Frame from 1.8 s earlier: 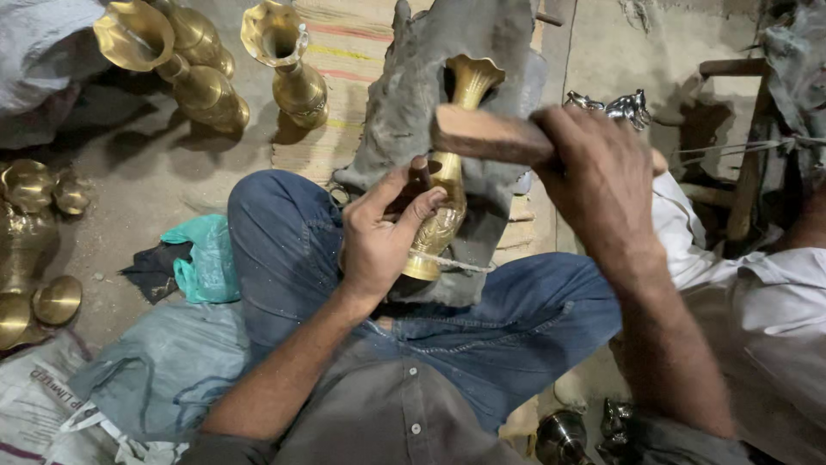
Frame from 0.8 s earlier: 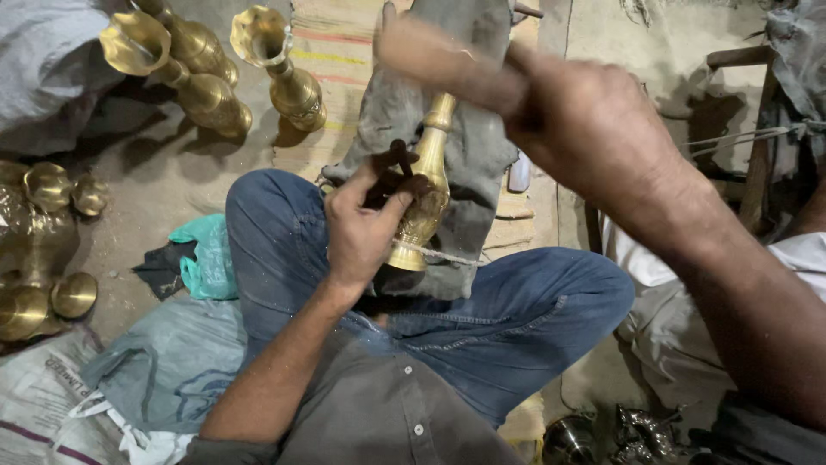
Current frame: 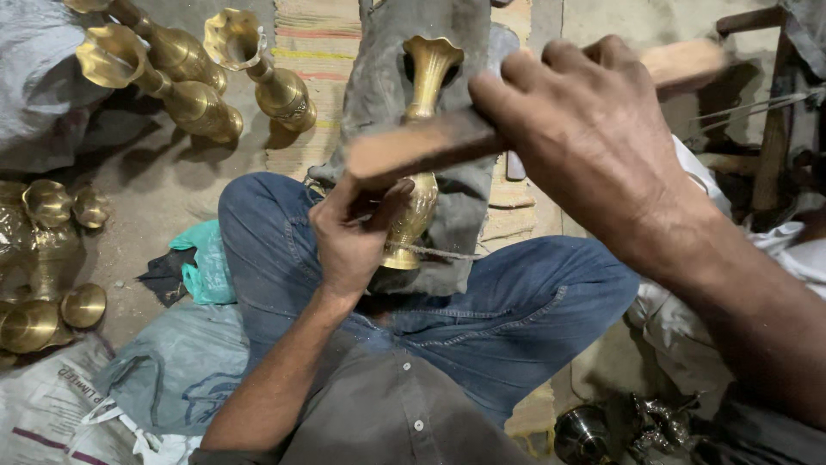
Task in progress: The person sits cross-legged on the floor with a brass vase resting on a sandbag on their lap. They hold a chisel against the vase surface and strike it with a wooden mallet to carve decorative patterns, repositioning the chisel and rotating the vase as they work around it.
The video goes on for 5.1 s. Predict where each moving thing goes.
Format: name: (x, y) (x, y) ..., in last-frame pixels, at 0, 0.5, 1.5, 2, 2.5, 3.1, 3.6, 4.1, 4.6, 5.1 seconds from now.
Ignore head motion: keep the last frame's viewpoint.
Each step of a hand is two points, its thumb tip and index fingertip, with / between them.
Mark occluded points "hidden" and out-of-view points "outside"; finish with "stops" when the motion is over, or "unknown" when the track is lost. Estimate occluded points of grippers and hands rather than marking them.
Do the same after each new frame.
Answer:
engraved brass vase: (417, 185) (417, 185) (417, 185) (417, 185) (417, 185) (417, 185) (417, 185) (416, 156) (419, 156) (411, 160)
thin metal chisel: (384, 178) (374, 183) hidden hidden hidden hidden (288, 177) (365, 174) (380, 180) (390, 169)
wooden stick mallet: (536, 112) (489, 125) (555, 167) (564, 171) (532, 184) (579, 181) (576, 153) (473, 172) (495, 162) (520, 91)
left hand: (405, 187)/(386, 172) (402, 196)/(384, 184) (395, 215)/(377, 195) (402, 228)/(370, 197) (412, 225)/(390, 201) (415, 236)/(411, 210) (323, 180)/(306, 169) (381, 184)/(372, 165) (399, 190)/(391, 167) (414, 193)/(406, 173)
right hand: (510, 118)/(505, 96) (503, 129)/(506, 105) (526, 164)/(520, 146) (529, 154)/(536, 147) (538, 165)/(542, 153) (546, 173)/(558, 161) (554, 175)/(581, 148) (432, 206)/(469, 166) (471, 189)/(504, 179) (491, 107)/(507, 87)

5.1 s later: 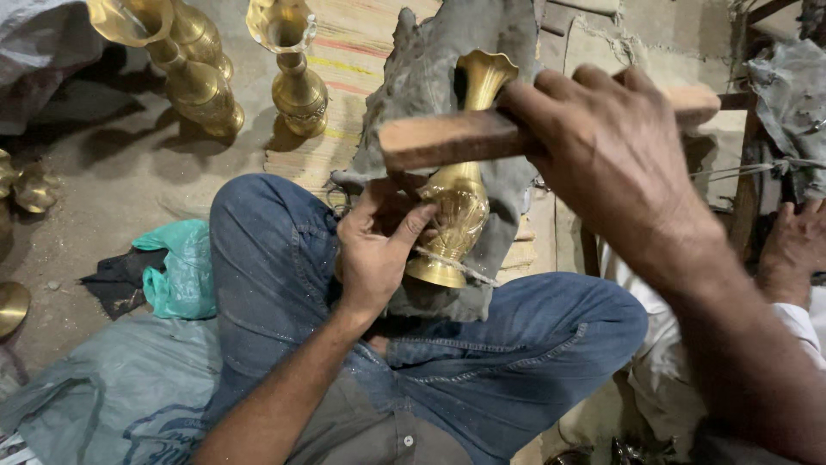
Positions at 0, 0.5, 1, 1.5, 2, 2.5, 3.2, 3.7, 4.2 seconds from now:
thin metal chisel: (405, 186) (413, 190) (409, 186) (413, 199) (416, 199) (412, 206) hidden hidden hidden
wooden stick mallet: (549, 125) (522, 121) (527, 115) (578, 127) (567, 126) (532, 142) (563, 173) (611, 189) (606, 210)
left hand: (429, 213)/(421, 192) (435, 213)/(426, 188) (433, 211)/(423, 185) (434, 221)/(427, 194) (437, 224)/(426, 197) (438, 227)/(425, 210) (442, 234)/(426, 218) (437, 238)/(417, 224) (428, 224)/(415, 202)
right hand: (519, 137)/(535, 120) (521, 132)/(529, 103) (537, 131)/(542, 115) (553, 130)/(552, 119) (541, 133)/(562, 124) (546, 168)/(562, 145) (563, 183)/(574, 166) (579, 176)/(570, 148) (578, 195)/(584, 180)

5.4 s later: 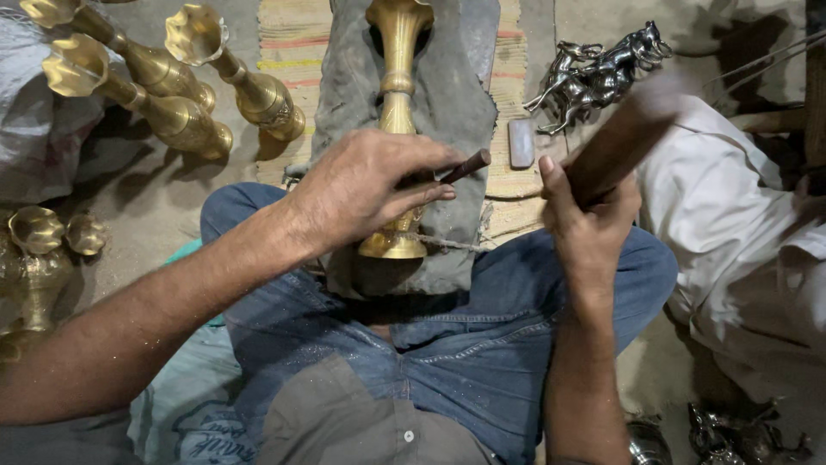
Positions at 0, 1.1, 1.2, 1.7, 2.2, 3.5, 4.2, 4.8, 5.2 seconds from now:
engraved brass vase: (396, 120) (396, 120) (396, 120) (396, 120) (396, 120) (380, 127) (396, 142) (394, 133) (392, 124)
thin metal chisel: (462, 169) (445, 173) (446, 174) (442, 174) (436, 180) hidden (361, 109) (371, 112) (424, 172)
wooden stick mallet: (616, 149) (546, 183) (611, 157) (565, 166) (532, 183) (501, 178) (496, 176) (473, 165) (520, 155)
left hand: (451, 199)/(460, 160) (436, 202)/(445, 165) (433, 204)/(444, 165) (425, 203)/(439, 163) (421, 210)/(442, 177) (404, 205)/(419, 176) (382, 115)/(371, 92) (386, 113)/(383, 95) (428, 199)/(423, 159)
right hand: (544, 168)/(568, 153) (539, 190)/(555, 178) (546, 186)/(561, 178) (536, 189)/(553, 182) (539, 180)/(562, 170) (497, 206)/(519, 171) (457, 212)/(482, 180) (433, 205)/(464, 172) (500, 194)/(529, 170)

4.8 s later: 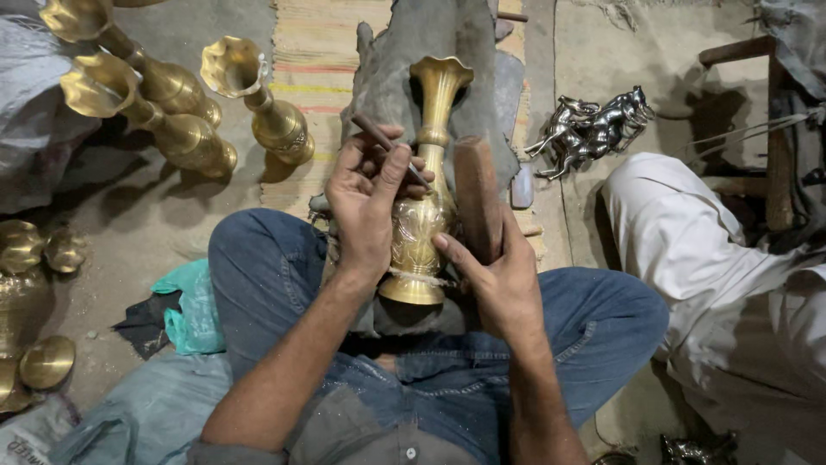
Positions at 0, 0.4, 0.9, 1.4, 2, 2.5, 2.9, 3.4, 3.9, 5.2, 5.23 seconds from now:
thin metal chisel: (390, 149) (443, 213) (470, 204) (475, 216) (471, 217) (467, 217) (471, 215) (459, 218) (462, 210) (454, 208) (454, 208)
wooden stick mallet: (480, 204) (521, 196) (546, 189) (600, 202) (559, 219) (566, 214) (563, 220) (540, 220) (600, 200) (543, 215) (543, 212)
left hand: (406, 151)/(401, 132) (445, 238)/(442, 200) (460, 234)/(467, 196) (464, 248)/(475, 213) (460, 247)/(471, 210) (455, 246)/(470, 210) (455, 247)/(468, 210) (448, 243)/(459, 212) (452, 243)/(469, 204) (443, 239)/(461, 200) (444, 239)/(461, 200)
right hand: (441, 240)/(469, 208) (501, 231)/(528, 210) (545, 222)/(562, 185) (552, 227)/(571, 206) (549, 224)/(568, 218) (542, 227)/(568, 222) (549, 224)/(570, 217) (549, 235)/(563, 220) (556, 219)/(585, 198) (558, 222)/(569, 201) (560, 223)/(571, 202)

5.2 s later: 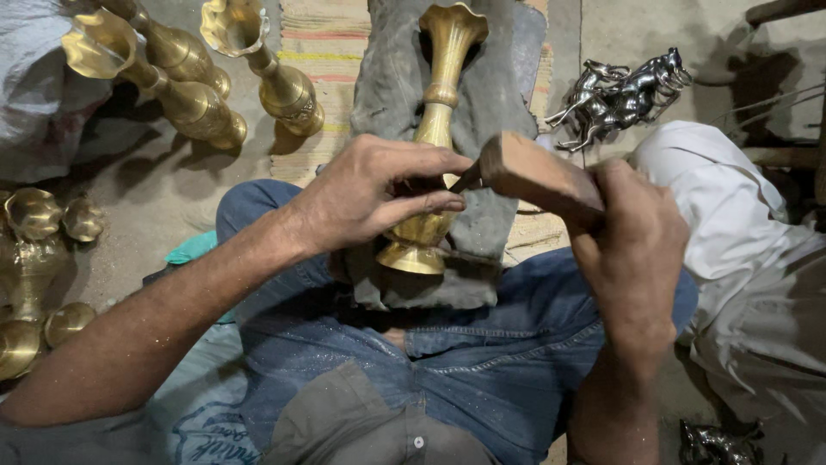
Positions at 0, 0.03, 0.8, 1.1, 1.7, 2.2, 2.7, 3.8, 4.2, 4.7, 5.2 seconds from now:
thin metal chisel: (466, 178) (466, 178) (463, 175) (465, 176) (463, 176) (459, 175) (382, 99) (464, 172) (461, 172) (462, 167) (461, 162)
wooden stick mallet: (561, 187) (561, 185) (563, 180) (612, 152) (552, 175) (552, 171) (495, 165) (551, 156) (556, 167) (581, 140) (586, 131)
left hand: (454, 211)/(473, 170) (454, 210)/(473, 170) (452, 208)/(468, 168) (447, 206)/(464, 168) (449, 207)/(466, 170) (450, 206)/(467, 165) (396, 105)/(396, 79) (459, 205)/(463, 163) (458, 204)/(461, 162) (456, 201)/(458, 158) (455, 199)/(455, 156)
right hand: (578, 195)/(591, 173) (580, 196)/(593, 173) (571, 190)/(594, 176) (586, 201)/(593, 168) (573, 197)/(582, 174) (575, 192)/(587, 161) (453, 212)/(486, 148) (548, 185)/(566, 140) (559, 186)/(582, 162) (569, 182)/(593, 152) (562, 176)/(586, 144)

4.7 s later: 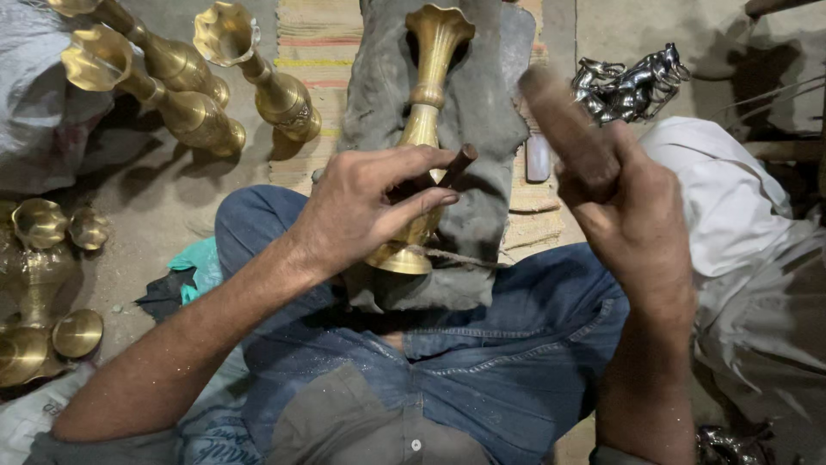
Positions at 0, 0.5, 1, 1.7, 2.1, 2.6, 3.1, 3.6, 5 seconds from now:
thin metal chisel: (456, 168) (455, 163) (451, 163) (445, 160) (442, 164) (438, 159) (434, 155) (426, 155) (419, 160)
wooden stick mallet: (577, 138) (580, 129) (545, 152) (549, 131) (538, 137) (546, 129) (561, 88) (550, 73) (535, 66)
left hand: (450, 203)/(452, 159) (450, 201)/(449, 158) (442, 197)/(449, 155) (438, 199)/(440, 156) (440, 199)/(446, 148) (438, 196)/(439, 148) (435, 195)/(442, 151) (431, 190)/(425, 145) (431, 196)/(425, 155)
right hand: (566, 181)/(589, 150) (557, 175)/(581, 143) (573, 171)/(584, 136) (558, 157)/(581, 131) (561, 150)/(579, 121) (560, 142)/(582, 121) (554, 136)/(569, 99) (564, 115)/(585, 89) (559, 114)/(583, 91)

